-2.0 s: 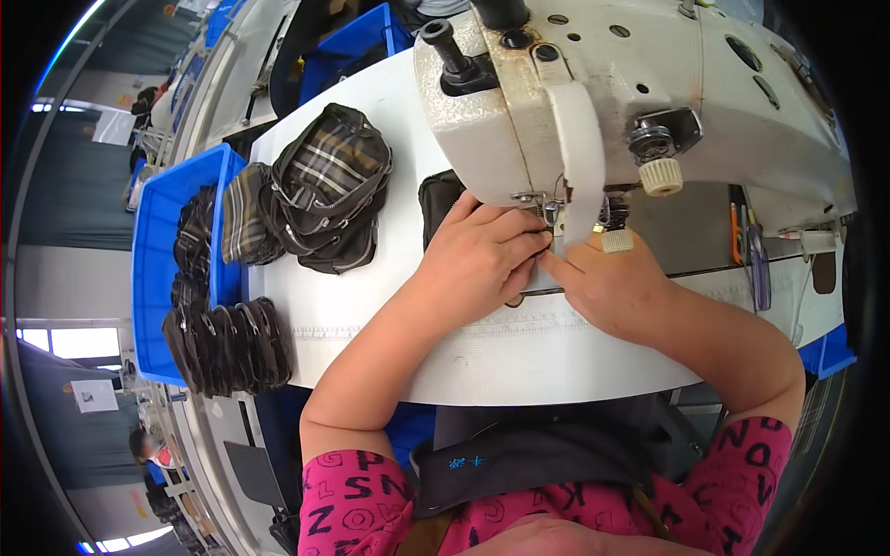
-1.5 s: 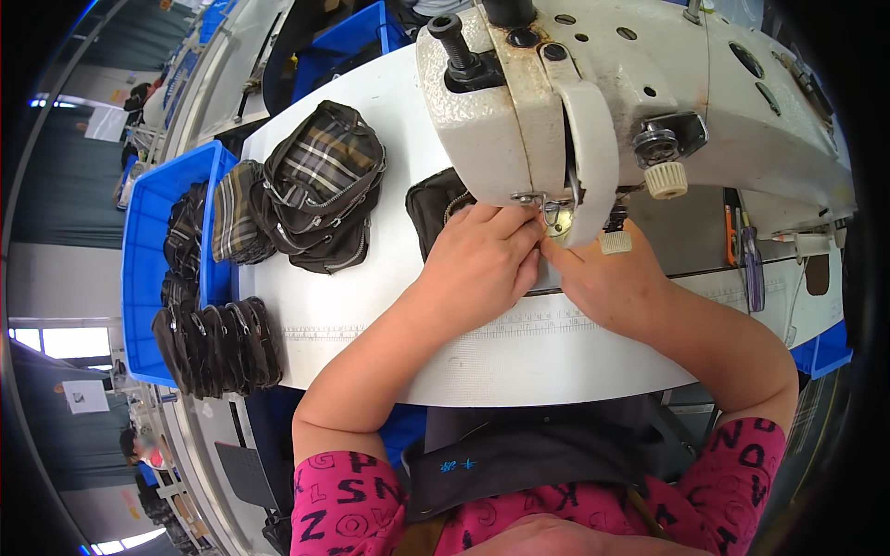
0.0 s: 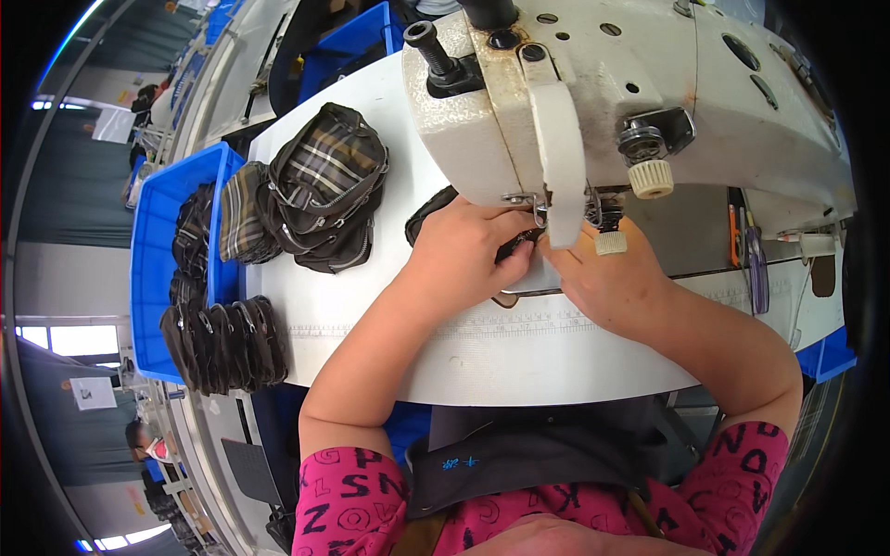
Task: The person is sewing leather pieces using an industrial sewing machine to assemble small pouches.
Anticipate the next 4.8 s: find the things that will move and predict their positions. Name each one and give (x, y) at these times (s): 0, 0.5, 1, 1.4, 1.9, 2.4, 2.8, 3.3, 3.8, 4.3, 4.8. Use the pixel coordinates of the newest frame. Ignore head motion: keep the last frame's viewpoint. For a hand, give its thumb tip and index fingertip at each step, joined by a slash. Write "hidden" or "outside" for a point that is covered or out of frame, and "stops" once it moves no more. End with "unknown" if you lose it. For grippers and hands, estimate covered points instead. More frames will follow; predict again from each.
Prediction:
dark zippered pouch with plaid lining: (459, 222) (459, 222) (455, 227) (458, 228) (469, 238) (490, 255) (483, 255) (499, 264) (487, 257) (501, 254) (505, 267)
left hand: (519, 250)/(528, 225) (522, 250)/(525, 226) (521, 247)/(531, 221) (522, 257)/(539, 226) (537, 264)/(540, 224) (521, 255)/(538, 226) (527, 253)/(538, 224) (519, 253)/(526, 226) (498, 318)/(511, 282) (518, 314)/(515, 289) (529, 269)/(540, 233)
right hand: (574, 277)/(547, 241) (573, 275)/(545, 240) (572, 277)/(546, 242) (575, 275)/(550, 245) (581, 268)/(558, 232) (575, 275)/(556, 249) (574, 274)/(550, 241) (577, 276)/(553, 246) (561, 304)/(532, 283) (571, 274)/(550, 247) (566, 285)/(556, 264)

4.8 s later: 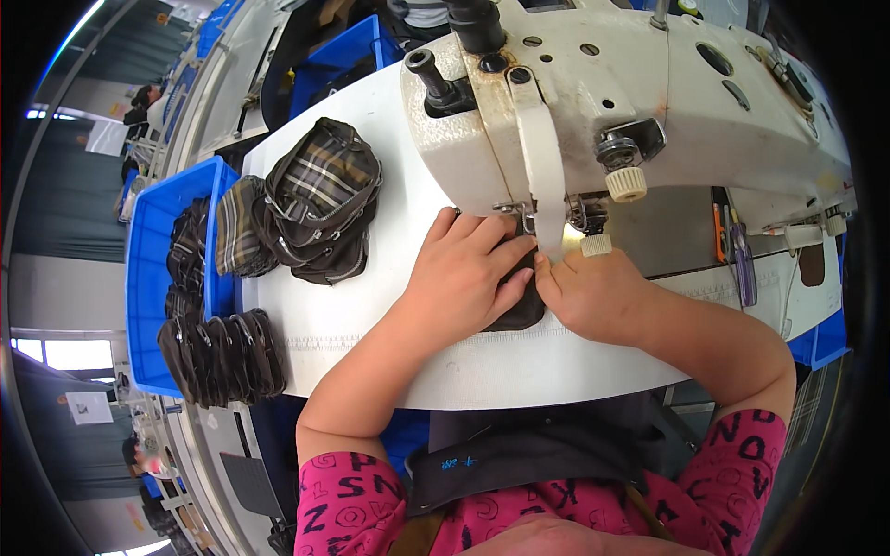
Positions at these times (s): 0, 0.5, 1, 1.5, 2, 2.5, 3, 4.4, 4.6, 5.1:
dark zippered pouch with plaid lining: (498, 274) (494, 275) (491, 277) (490, 267) (496, 268) (505, 274) (492, 277) (482, 249) (480, 242) (477, 234)
left hand: (521, 275)/(531, 240) (519, 268)/(527, 237) (505, 245)/(510, 235) (505, 263)/(490, 256) (510, 257)/(498, 250) (512, 278)/(528, 257) (518, 282)/(533, 246) (532, 282)/(542, 241) (530, 277)/(541, 236) (522, 267)/(528, 229)
right hand: (557, 289)/(547, 269) (554, 299)/(544, 276) (550, 282)/(543, 265) (547, 284)/(543, 268) (558, 281)/(543, 263) (561, 297)/(546, 279) (556, 299)/(545, 282) (556, 291)/(548, 269) (558, 291)/(541, 262) (563, 285)/(542, 251)

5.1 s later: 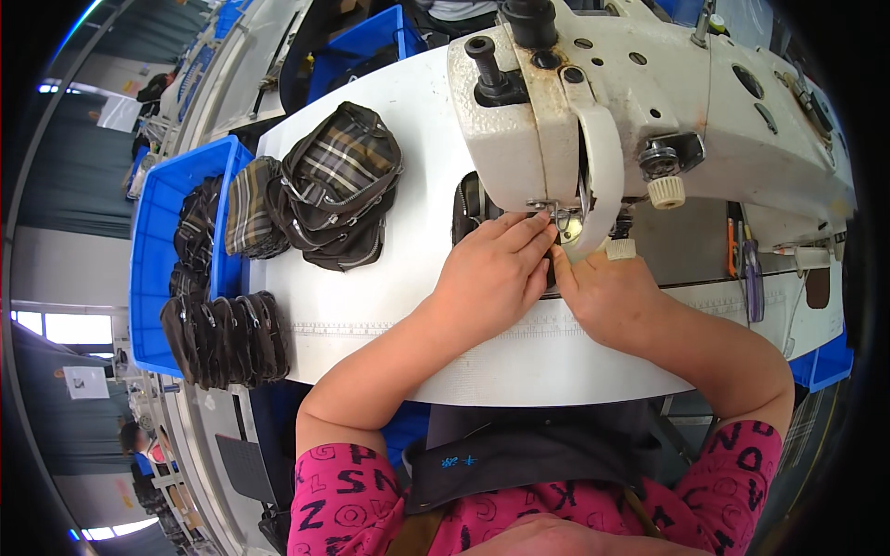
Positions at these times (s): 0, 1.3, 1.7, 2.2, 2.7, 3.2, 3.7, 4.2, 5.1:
dark zippered pouch with plaid lining: (494, 229) (485, 280) (480, 292) (483, 295) (445, 299) (189, 325) (173, 340) (173, 340) hidden
plaid fabric panel: (253, 206) (253, 206) (253, 206) (253, 206) (253, 206) (253, 206) (253, 206) (264, 191) (503, 348)
left hand: (539, 265)/(547, 228) (474, 272)/(459, 263) (418, 232)/(401, 229) (458, 307)/(440, 306) (418, 296)/(401, 290) (187, 332)/(181, 331) (224, 225)/(212, 217) (266, 194)/(262, 201) (509, 309)/(493, 267)
right hand: (577, 286)/(559, 251) (559, 317)/(537, 291) (539, 363)/(506, 329) (540, 308)/(517, 262) (544, 300)/(522, 260) (544, 297)/(530, 263) (495, 278)/(494, 261) (499, 276)/(503, 268) (510, 264)/(494, 245)

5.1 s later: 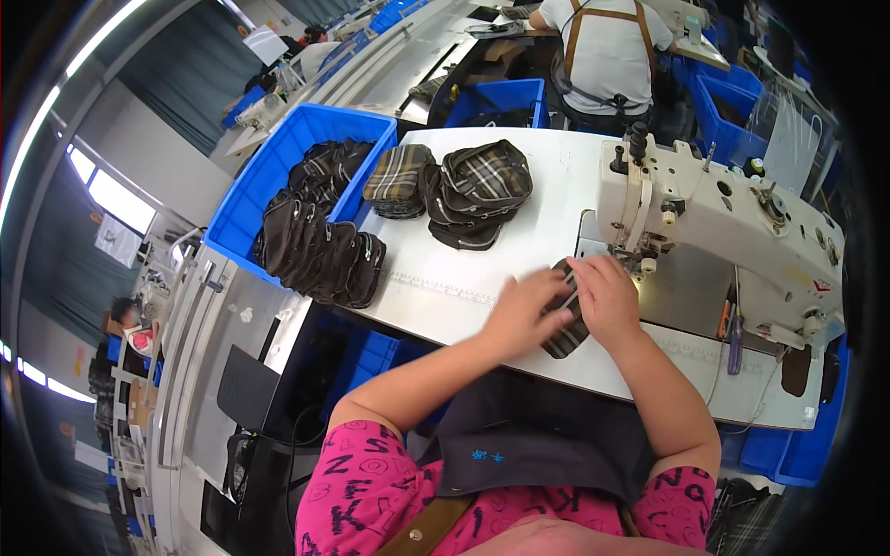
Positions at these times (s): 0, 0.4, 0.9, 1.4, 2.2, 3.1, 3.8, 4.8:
dark zippered pouch shell: (485, 175) (482, 174) (514, 274) (526, 386) (531, 399) (512, 380) (502, 379) (555, 306)
left hand: (563, 315)/(561, 283) (511, 188)/(505, 178) (478, 233)/(488, 234) (539, 337)/(525, 354) (545, 400)/(527, 381) (507, 312)/(514, 328) (510, 311)/(514, 326) (586, 273)/(583, 269)
right hand: (577, 278)/(571, 262) (555, 303)/(558, 273) (569, 282)/(566, 259) (539, 360)/(539, 368) (537, 391)/(540, 389) (547, 389)/(543, 363) (536, 386)/(522, 373) (596, 341)/(590, 322)

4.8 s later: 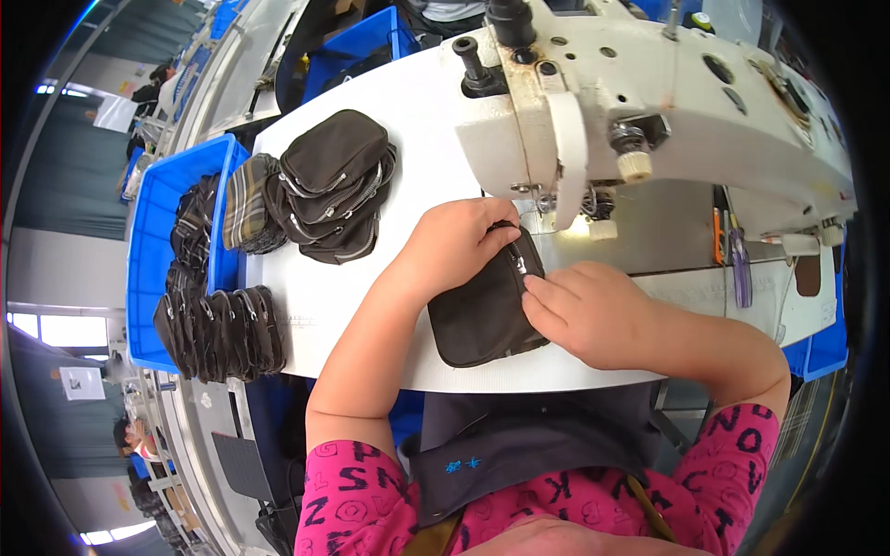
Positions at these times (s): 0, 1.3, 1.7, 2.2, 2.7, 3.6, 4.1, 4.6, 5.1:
dark zippered pouch shell: (484, 299) (482, 303) (483, 302) (483, 302) (484, 298) (490, 239) (482, 230) (483, 227) (478, 220)
left hand: (513, 234)/(507, 227) (513, 233)/(500, 215) (520, 230)/(495, 214) (522, 227)/(498, 217) (511, 224)/(498, 210) (502, 183)/(507, 159) (511, 267)/(531, 229) (522, 271)/(542, 230) (522, 267)/(537, 237)
right hand: (555, 323)/(539, 301) (547, 341)/(541, 311) (548, 343)/(541, 312) (544, 345)/(540, 312) (547, 338)/(540, 305) (558, 279)/(547, 253) (566, 278)/(556, 263) (566, 289)/(561, 277) (563, 286)/(550, 264)

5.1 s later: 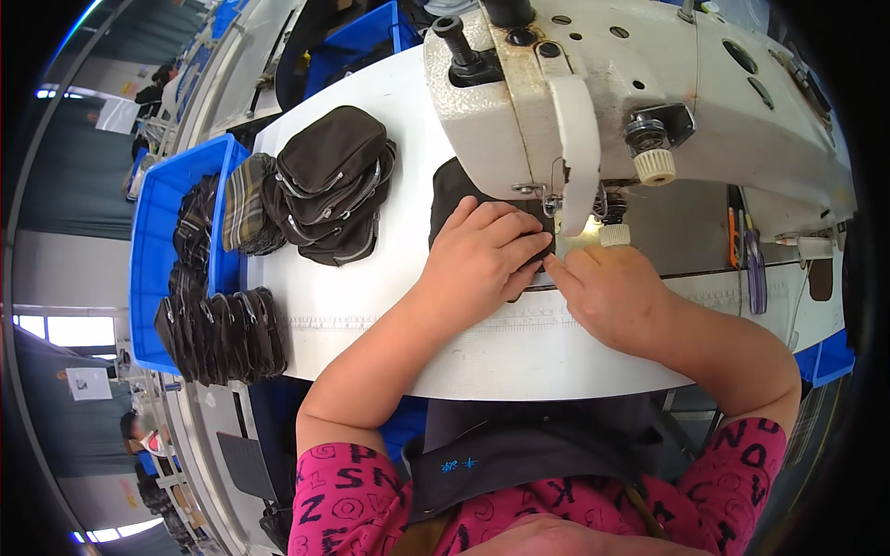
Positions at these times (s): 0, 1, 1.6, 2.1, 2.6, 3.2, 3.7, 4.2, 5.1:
dark zippered pouch shell: (483, 218) (481, 204) (484, 186) (492, 180) (491, 182) (495, 180) (491, 189) (489, 204) (481, 195)
left hand: (529, 268)/(545, 237) (523, 249)/(538, 219) (521, 211)/(529, 203) (522, 222)/(514, 207) (533, 221)/(528, 201) (527, 226)/(547, 207) (522, 225)/(530, 212) (521, 234)/(532, 218) (523, 223)/(528, 206)
right hand: (572, 288)/(558, 265) (574, 276)/(558, 236) (576, 238)/(558, 217) (568, 221)/(569, 208) (568, 222)/(572, 218) (575, 232)/(570, 234) (566, 253)/(563, 242) (541, 284)/(560, 262) (542, 268)/(562, 246)

